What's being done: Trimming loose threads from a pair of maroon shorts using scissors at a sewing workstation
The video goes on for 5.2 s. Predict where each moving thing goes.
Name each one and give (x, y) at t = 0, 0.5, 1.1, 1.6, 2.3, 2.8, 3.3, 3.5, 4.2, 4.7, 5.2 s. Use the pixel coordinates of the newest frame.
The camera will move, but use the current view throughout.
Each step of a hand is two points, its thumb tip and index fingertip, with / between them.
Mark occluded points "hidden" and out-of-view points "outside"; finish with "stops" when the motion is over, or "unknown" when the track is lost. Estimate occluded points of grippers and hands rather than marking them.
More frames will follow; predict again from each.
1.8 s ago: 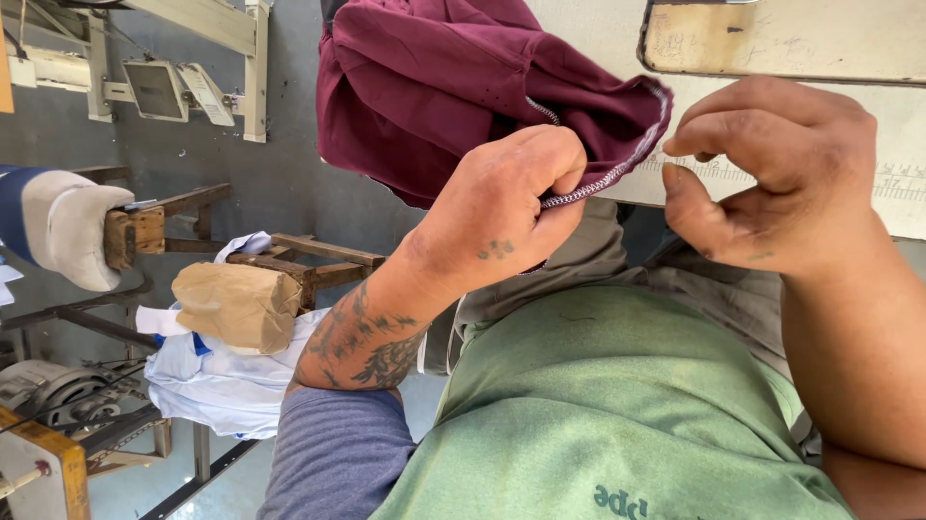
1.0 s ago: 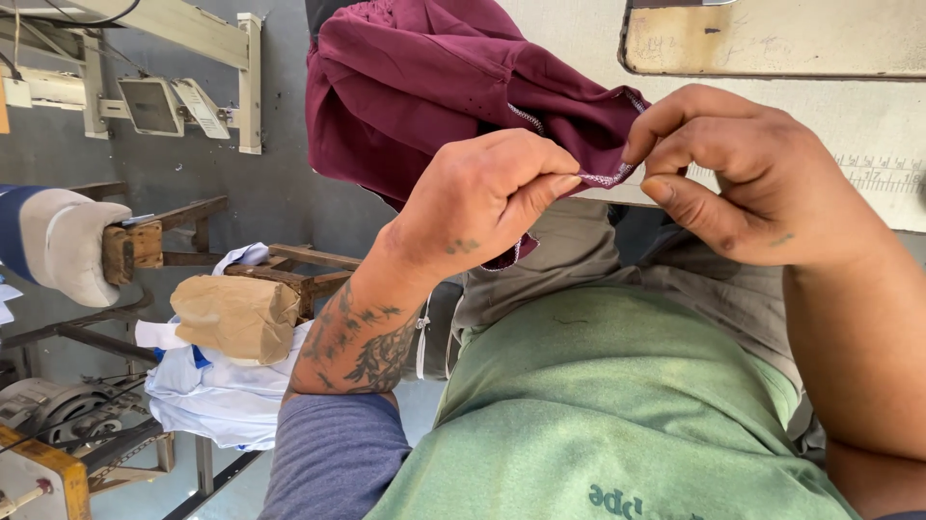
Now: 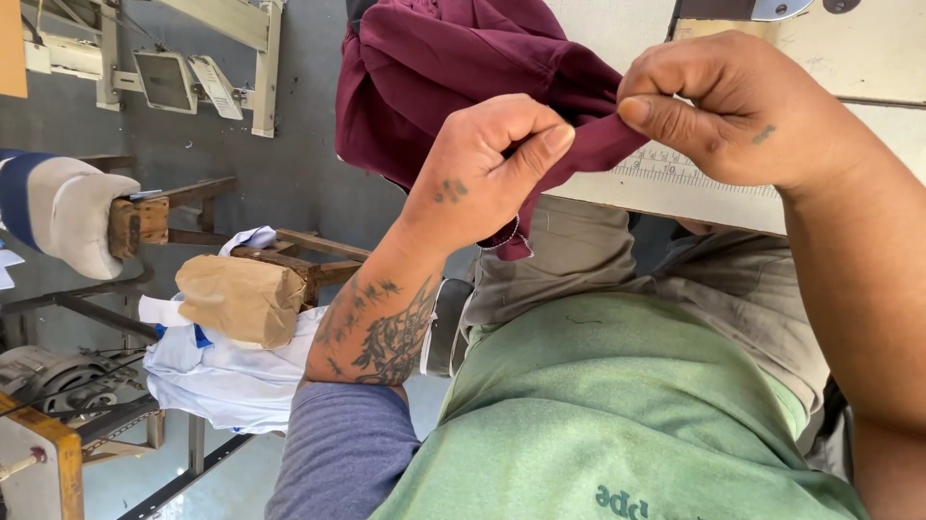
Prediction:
maroon shorts: (463, 79) (466, 78) (464, 76) (467, 81) (438, 79) (447, 84) stops
left hand: (569, 130)/(564, 155) (581, 128)/(559, 168) (581, 129)/(538, 172) (520, 149)/(539, 152) (558, 138)/(534, 113) (556, 152)/(559, 161) (554, 155)/(562, 168) (565, 160)/(554, 176) (558, 171)/(539, 188) (561, 175)/(542, 190) (577, 180)/(554, 187)
right hand: (620, 108)/(645, 138) (607, 133)/(606, 128) (656, 138)/(673, 150) (640, 128)/(555, 108) (599, 103)/(614, 102) (592, 161)/(591, 159) (624, 144)/(608, 162) (649, 136)/(646, 144) (633, 136)/(641, 147) (617, 185)/(603, 139) (634, 196)/(637, 201)

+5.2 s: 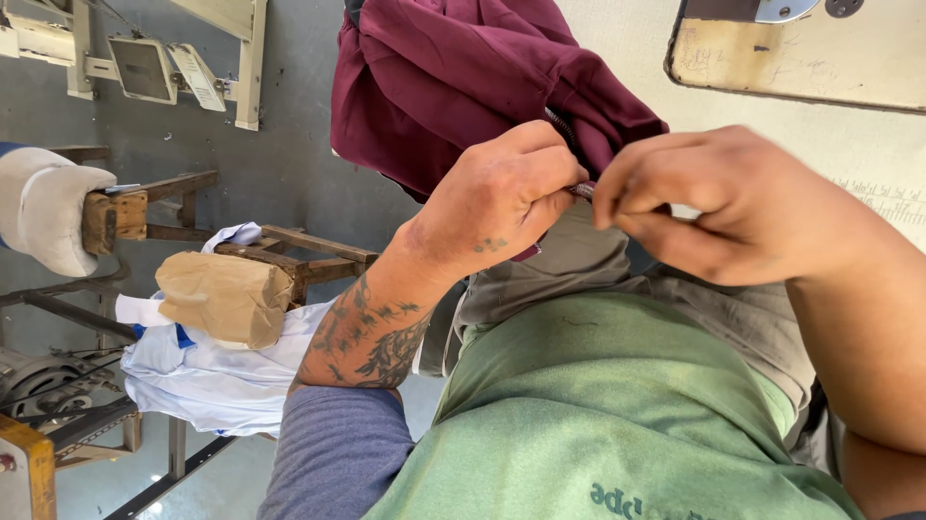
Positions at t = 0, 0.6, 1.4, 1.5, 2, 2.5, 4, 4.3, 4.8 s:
left hand: (586, 185)/(563, 191) (555, 148)/(564, 113) (587, 132)/(583, 165) (589, 135)/(587, 166) (574, 133)/(539, 173) (523, 167)/(536, 165) (563, 149)/(555, 176) (558, 164)/(554, 183) (552, 181)/(530, 188)
right hand: (642, 202)/(645, 206) (613, 133)/(614, 144) (604, 148)/(608, 142) (604, 143)/(602, 141) (643, 144)/(662, 149) (618, 140)/(569, 103) (588, 156)/(586, 159) (618, 155)/(629, 171) (628, 171)/(625, 176)

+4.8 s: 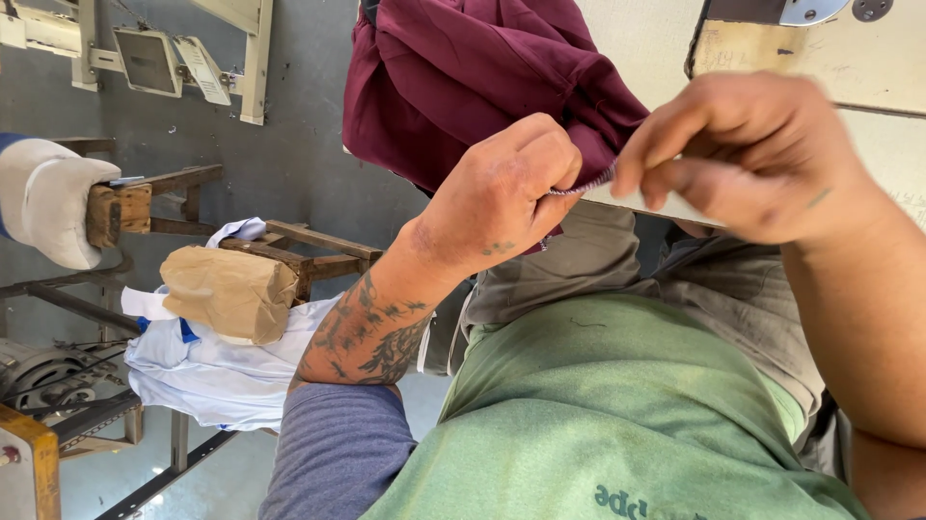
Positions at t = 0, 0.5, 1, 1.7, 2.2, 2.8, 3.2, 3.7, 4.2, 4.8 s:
maroon shorts: (466, 84) (475, 88) (469, 80) (475, 79) (472, 79) (479, 79) (476, 83) (489, 90) (528, 128) (540, 147)
left hand: (570, 182)/(549, 189) (531, 192)/(534, 181) (573, 153)/(576, 140) (578, 147)/(586, 151) (575, 134)/(567, 166) (548, 147)/(563, 146) (555, 145)/(564, 154) (553, 180)/(559, 181) (570, 149)/(550, 145) (603, 90)/(608, 99)
right hand: (651, 173)/(647, 178) (614, 170)/(582, 132) (614, 141)/(616, 137) (601, 144)/(602, 143) (651, 132)/(655, 136) (648, 140)/(640, 109) (627, 178)/(624, 172) (713, 77)/(723, 93) (708, 182)/(714, 182) (666, 170)/(668, 170)

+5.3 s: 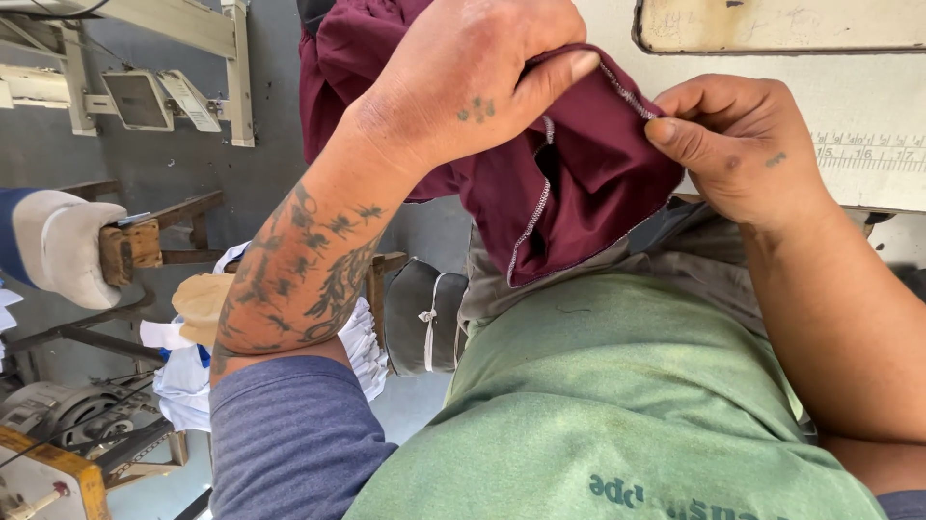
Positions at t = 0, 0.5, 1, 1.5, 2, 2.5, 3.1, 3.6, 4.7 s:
maroon shorts: (506, 130) (529, 113) (447, 106) (406, 109) (403, 100) (406, 102) (414, 105) (416, 104) (423, 99)
left hand: (593, 58)/(556, 61) (616, 35)/(602, 0) (547, 172)/(545, 172) (499, 148)/(492, 150) (488, 129)/(500, 145) (509, 133)/(505, 133) (523, 153)/(519, 173) (536, 177)/(556, 169) (544, 180)/(552, 175)
right hand: (651, 128)/(643, 119) (660, 151)/(671, 98) (624, 127)/(541, 95) (554, 108)/(574, 121) (572, 96)/(580, 114) (563, 136)/(557, 128) (558, 170)/(569, 156) (577, 172)/(564, 166) (617, 152)/(616, 151)

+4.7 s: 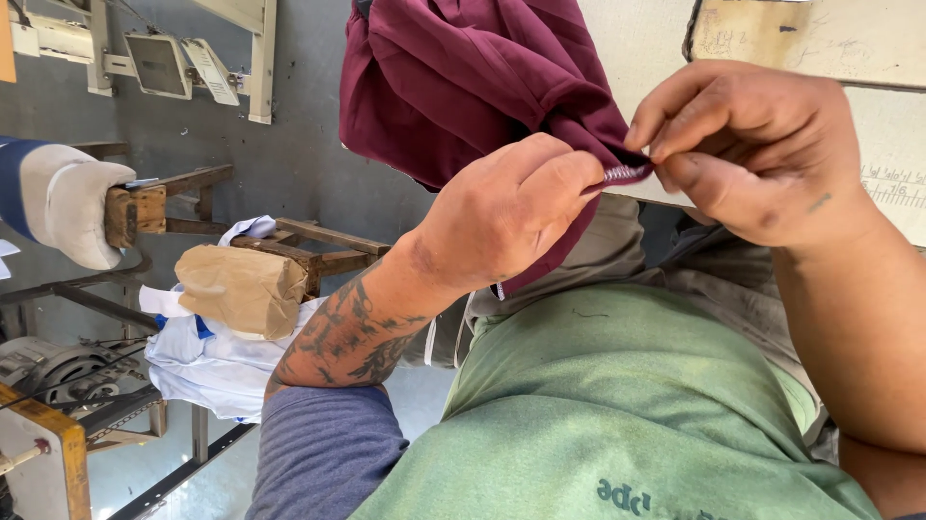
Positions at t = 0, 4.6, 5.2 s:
maroon shorts: (477, 90) (597, 76) (584, 73)
left hand: (588, 182)/(596, 178) (860, 57)/(788, 62) (660, 78)/(679, 83)
right hand: (662, 163)/(662, 161) (779, 100)/(785, 98) (786, 146)/(777, 158)

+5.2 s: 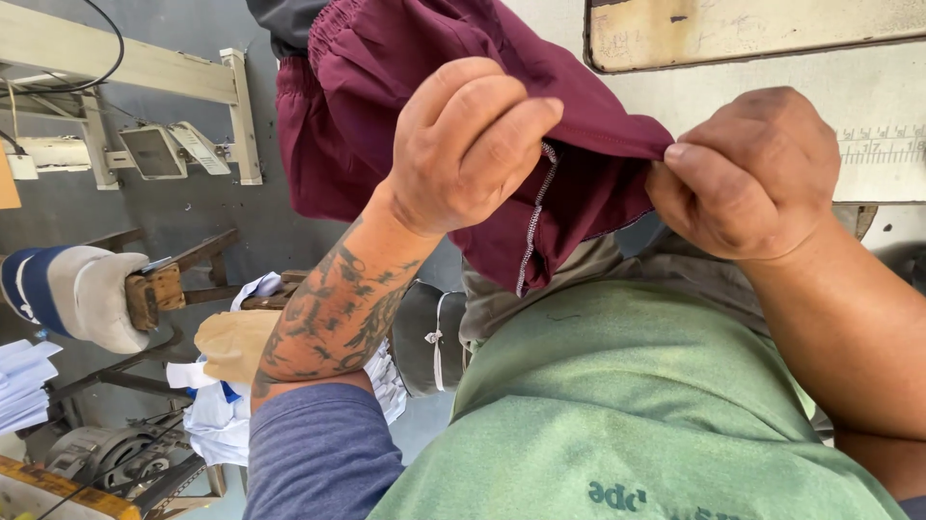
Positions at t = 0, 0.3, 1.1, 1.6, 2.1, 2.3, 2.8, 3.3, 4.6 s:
maroon shorts: (463, 116) (446, 128) (490, 117) (416, 134) (433, 118) (433, 112) (428, 113) (427, 107) (414, 113)
left hand: (524, 110)/(543, 111) (541, 120)/(545, 123) (712, 198)/(677, 150) (545, 123)/(559, 109) (568, 121)/(549, 167) (574, 130)/(553, 172) (541, 124)/(525, 173) (555, 142)/(548, 172) (506, 160)/(514, 180)
right hand: (682, 137)/(672, 152) (619, 231)/(665, 210) (760, 131)/(752, 117) (605, 127)/(596, 132) (596, 130)/(610, 131) (591, 124)/(597, 131) (642, 94)/(648, 103) (593, 132)/(581, 144) (524, 216)/(559, 168)

